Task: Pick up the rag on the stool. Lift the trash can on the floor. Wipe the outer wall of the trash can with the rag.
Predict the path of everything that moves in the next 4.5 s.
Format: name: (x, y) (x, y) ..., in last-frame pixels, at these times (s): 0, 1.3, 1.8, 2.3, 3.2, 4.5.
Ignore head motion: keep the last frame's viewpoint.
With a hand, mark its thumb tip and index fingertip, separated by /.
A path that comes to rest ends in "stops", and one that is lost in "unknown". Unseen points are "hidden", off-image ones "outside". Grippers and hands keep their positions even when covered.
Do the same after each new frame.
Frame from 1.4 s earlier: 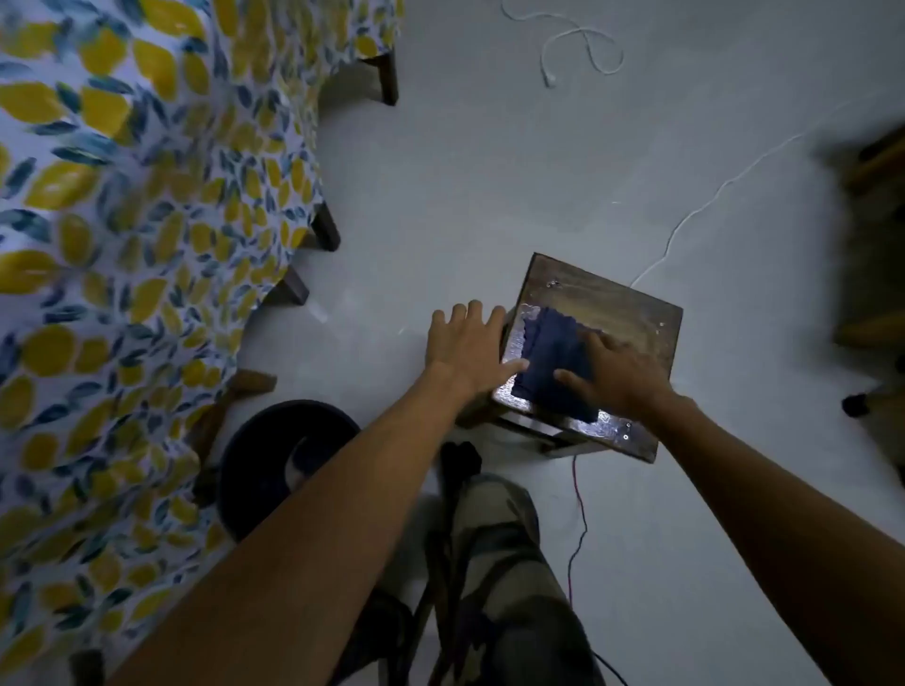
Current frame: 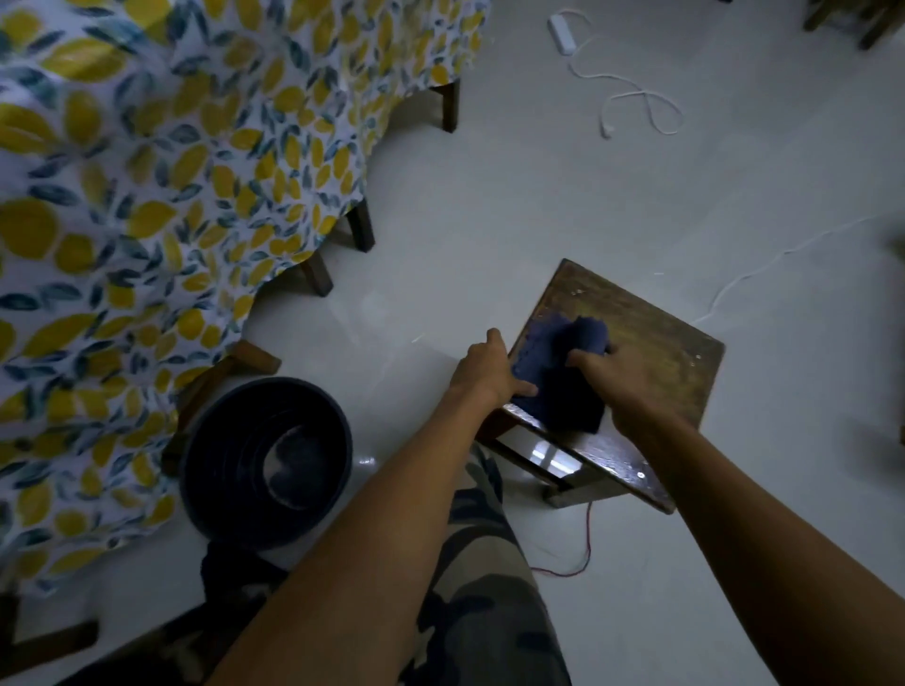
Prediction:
dark blue rag: (563, 371) (390, 393) (388, 403) (386, 410) (405, 412) (348, 426)
black plastic trash can: (266, 461) (266, 461) (268, 458) (259, 441) (326, 446) (323, 446)
left hand: (534, 392)/(496, 343) (354, 439)/(330, 400) (349, 452)/(351, 412) (296, 443)/(296, 390) (287, 478)/(271, 420) (304, 487)/(285, 405)
right hand: (570, 361)/(577, 355) (415, 360)/(425, 377) unknown

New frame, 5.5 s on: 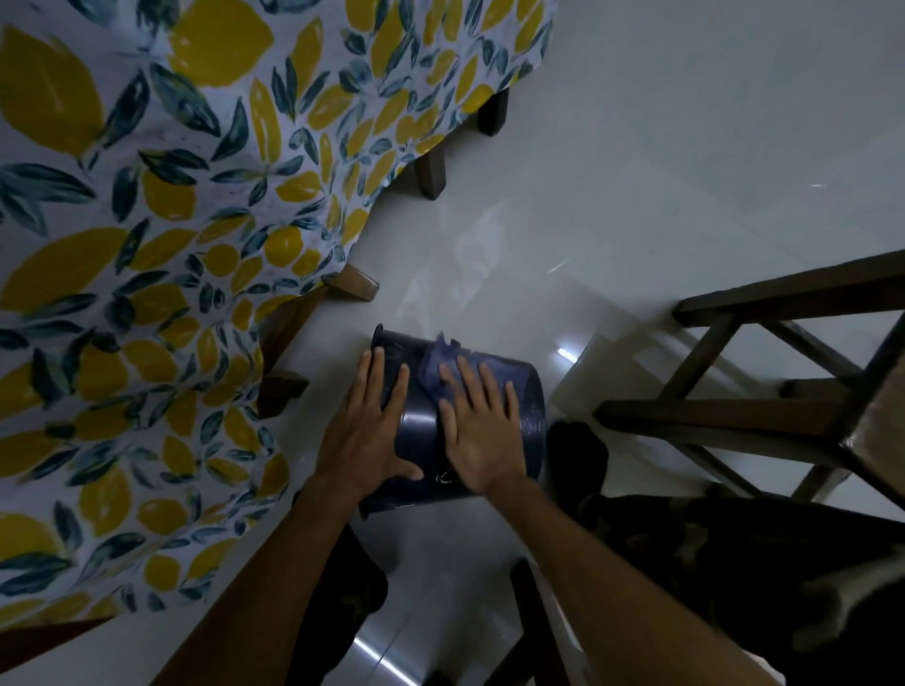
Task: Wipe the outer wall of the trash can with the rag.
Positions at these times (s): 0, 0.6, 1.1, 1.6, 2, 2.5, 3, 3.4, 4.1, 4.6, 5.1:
dark blue rag: (474, 383) (457, 390) (516, 401) (474, 428) (492, 404) (487, 380) (505, 368) (458, 362) (470, 341) (485, 399) (526, 371)
black plastic trash can: (450, 420) (451, 421) (457, 430) (438, 458) (443, 446) (441, 397) (436, 405) (441, 403) (443, 400) (452, 400) (452, 409)
left hand: (427, 475)/(402, 362) (429, 480)/(393, 366) (438, 501)/(401, 388) (416, 395)/(386, 368) (435, 399)/(389, 359) (440, 427)/(388, 347) (440, 459)/(380, 357) (439, 461)/(375, 359) (443, 459)/(384, 350) (437, 446)/(388, 357) (441, 478)/(384, 364)
right hand: (448, 394)/(452, 364) (424, 411)/(427, 373) (488, 418)/(501, 394) (442, 461)/(447, 419) (478, 410)/(485, 388) (456, 407)/(465, 374) (480, 368)/(490, 353) (433, 364)/(438, 340) (460, 339)/(464, 344) (448, 428)/(459, 397) (526, 374)/(516, 385)

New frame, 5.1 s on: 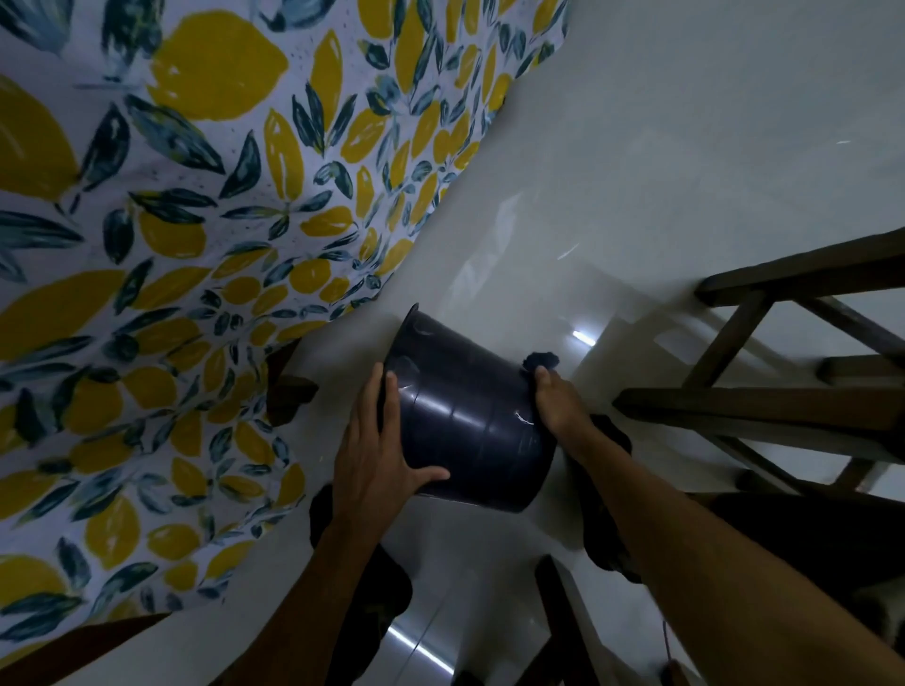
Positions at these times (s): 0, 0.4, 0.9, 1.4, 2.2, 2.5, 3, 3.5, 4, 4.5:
dark blue rag: (540, 365) (550, 353) (547, 355) (511, 426) (512, 379) (552, 340) (571, 366) (567, 386) (501, 412) (507, 350)
black plastic trash can: (464, 413) (464, 392) (458, 394) (462, 393) (460, 391) (458, 397) (469, 387) (466, 391) (461, 398) (454, 403)
left hand: (457, 485)/(389, 370) (461, 456)/(410, 346) (455, 470)/(417, 349) (450, 457)/(415, 343) (452, 448)/(415, 339) (454, 472)/(415, 356) (464, 462)/(390, 372) (474, 476)/(410, 374) (455, 442)/(401, 341) (466, 453)/(398, 354)
right hand: (540, 368)/(531, 380) (551, 360)/(541, 367) (539, 376)/(551, 345) (482, 473)/(491, 425) (481, 414)/(489, 371) (543, 350)/(543, 347) (567, 387)/(555, 374) (558, 415)/(558, 397) (462, 469)/(464, 420) (467, 377)/(470, 348)

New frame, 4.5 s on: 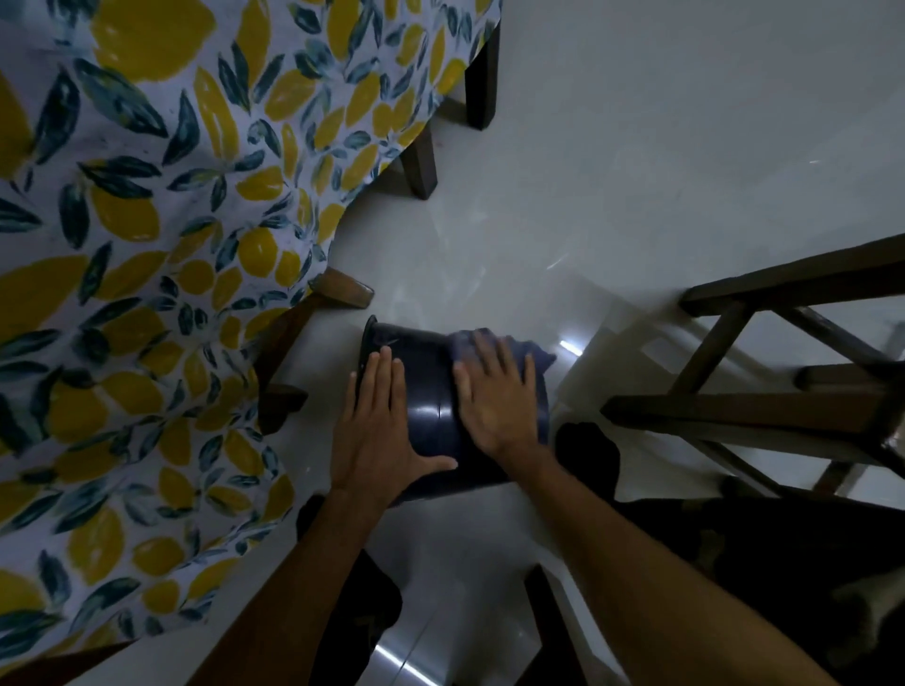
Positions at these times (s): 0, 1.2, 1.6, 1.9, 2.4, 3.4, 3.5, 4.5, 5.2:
dark blue rag: (499, 358) (483, 351) (510, 346) (519, 352) (530, 354) (507, 436) (496, 437) (454, 374) (510, 380)
black plastic trash can: (447, 410) (449, 421) (453, 419) (460, 418) (459, 396) (448, 433) (444, 434) (448, 448) (453, 443)
left hand: (459, 460)/(391, 361) (464, 496)/(393, 395) (465, 502)/(396, 398) (465, 450)/(393, 364) (446, 397)/(379, 351) (455, 485)/(404, 372) (457, 488)/(402, 379) (454, 532)/(395, 414) (469, 478)/(395, 376)
right hand: (459, 384)/(462, 355) (445, 359)/(442, 354) (507, 357)/(508, 366) (522, 362)/(519, 373) (534, 365)/(525, 363) (477, 489)/(482, 448) (462, 490)/(465, 446) (424, 393)/(417, 377) (520, 396)/(511, 376)

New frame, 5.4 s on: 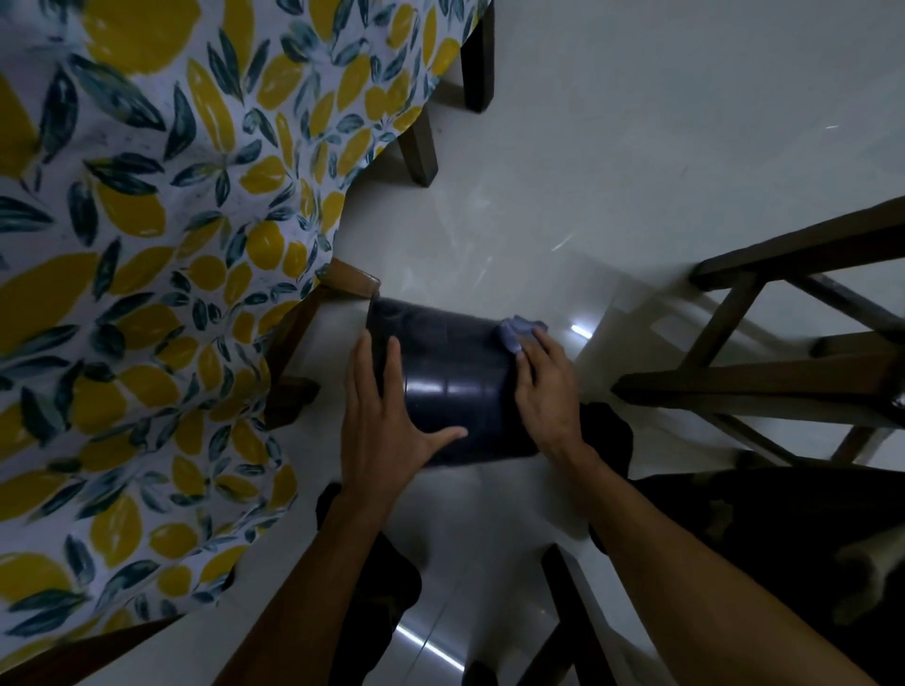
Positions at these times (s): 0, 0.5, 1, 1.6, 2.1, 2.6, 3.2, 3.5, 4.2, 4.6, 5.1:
dark blue rag: (519, 334) (530, 351) (455, 394) (424, 341) (517, 329) (538, 378) (518, 346) (528, 325) (530, 378) (445, 353) (495, 334)
black plastic trash can: (451, 386) (456, 385) (458, 402) (463, 401) (457, 401) (466, 405) (465, 415) (454, 363) (457, 388) (449, 391) (453, 402)
left hand: (467, 433)/(387, 337) (477, 432)/(387, 354) (462, 469)/(389, 374) (471, 492)/(396, 381) (472, 485)/(396, 371) (476, 490)/(403, 376) (494, 443)/(390, 363) (481, 443)/(381, 357) (453, 458)/(405, 340) (450, 473)/(386, 361) (454, 496)/(389, 389)
right hand: (524, 354)/(513, 334) (536, 385)/(526, 362) (440, 445)/(427, 404) (426, 387)/(416, 353) (510, 342)/(509, 330) (521, 414)/(529, 374) (521, 351)/(515, 343) (524, 358)/(522, 336) (518, 424)/(526, 389) (422, 396)/(417, 355) (508, 333)/(495, 333)

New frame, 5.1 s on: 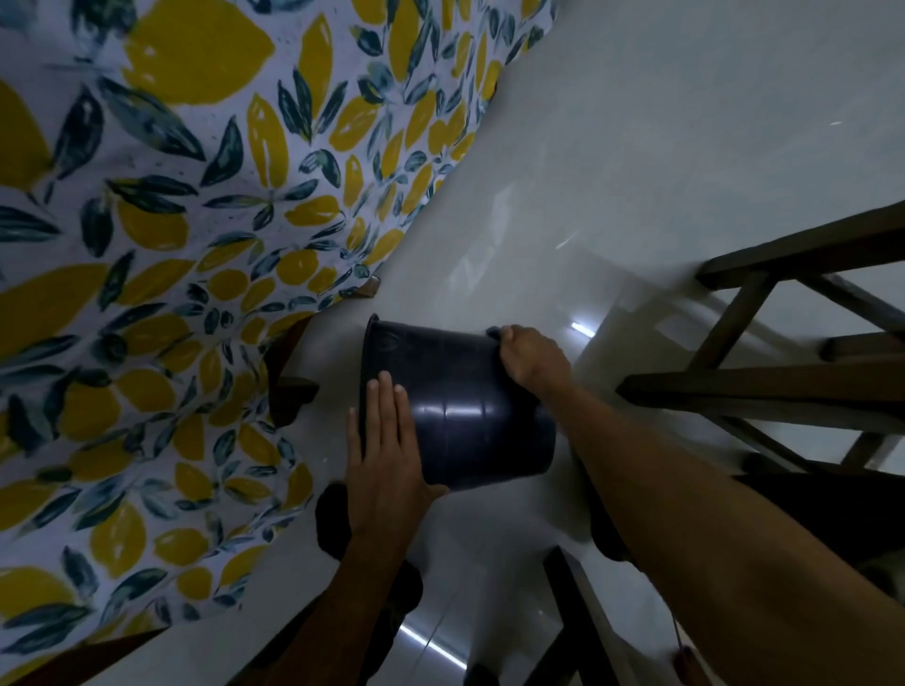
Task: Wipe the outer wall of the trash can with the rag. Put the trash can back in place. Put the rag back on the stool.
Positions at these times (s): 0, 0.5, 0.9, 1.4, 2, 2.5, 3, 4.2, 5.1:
dark blue rag: (498, 334) (482, 333) (530, 362) (513, 363) (512, 371) (561, 409) (613, 392) (515, 379) outside
black plastic trash can: (455, 405) (452, 414) (464, 410) (461, 419) (372, 399) (407, 431) (430, 489) (403, 470) (403, 470)
left hand: (456, 501)/(390, 391) (461, 514)/(393, 416) (461, 506)/(404, 388) (443, 457)/(367, 385) (422, 463)/(400, 379) (440, 536)/(430, 465) (423, 503)/(328, 434) (395, 417)/(324, 360) outside
right hand: (511, 333)/(497, 333) (455, 339)/(447, 331) (486, 376)/(469, 345) (497, 376)/(479, 361) (535, 335)/(517, 330) (504, 359)/(502, 346) (492, 380)/(500, 348) (417, 312)/(429, 275) outside

